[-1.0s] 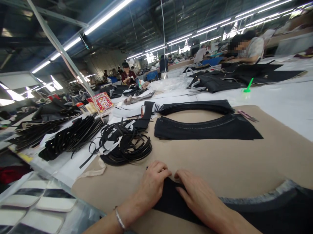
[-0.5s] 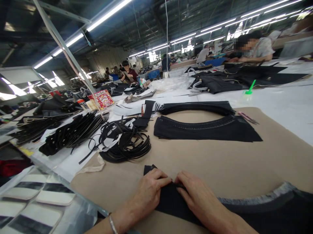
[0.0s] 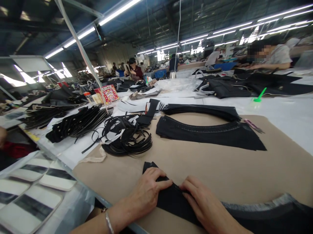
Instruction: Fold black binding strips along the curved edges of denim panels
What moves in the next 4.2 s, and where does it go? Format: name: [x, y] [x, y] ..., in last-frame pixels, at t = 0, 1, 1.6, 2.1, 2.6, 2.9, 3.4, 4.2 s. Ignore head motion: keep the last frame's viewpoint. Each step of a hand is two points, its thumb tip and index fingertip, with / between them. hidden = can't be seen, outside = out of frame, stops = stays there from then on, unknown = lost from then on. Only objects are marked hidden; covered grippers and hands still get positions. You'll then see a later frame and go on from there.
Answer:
curved black denim panel: [203, 213] [209, 217] [209, 222] [213, 228] [207, 227] [210, 230] [210, 229] [201, 228]
left hand: [159, 184]/[175, 184] [168, 197]/[182, 192] [176, 204]/[188, 199] [169, 203]/[184, 197] [175, 207]/[190, 199] [174, 209]/[189, 200] [179, 209]/[199, 206] [187, 210]/[198, 209]
right hand: [187, 192]/[180, 195] [191, 198]/[185, 203] [192, 202]/[188, 206] [203, 212]/[197, 214] [198, 209]/[191, 210] [209, 216]/[207, 223] [219, 222]/[214, 228] [213, 219]/[212, 227]

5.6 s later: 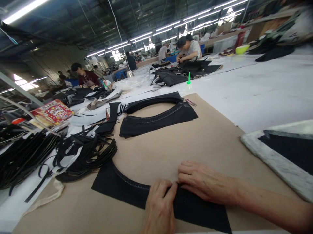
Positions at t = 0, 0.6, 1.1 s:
left hand: [168, 197]/[179, 184] [171, 195]/[184, 182] [175, 194]/[188, 179]
right hand: [184, 186]/[185, 190] [195, 181]/[198, 185] [201, 178]/[202, 182]

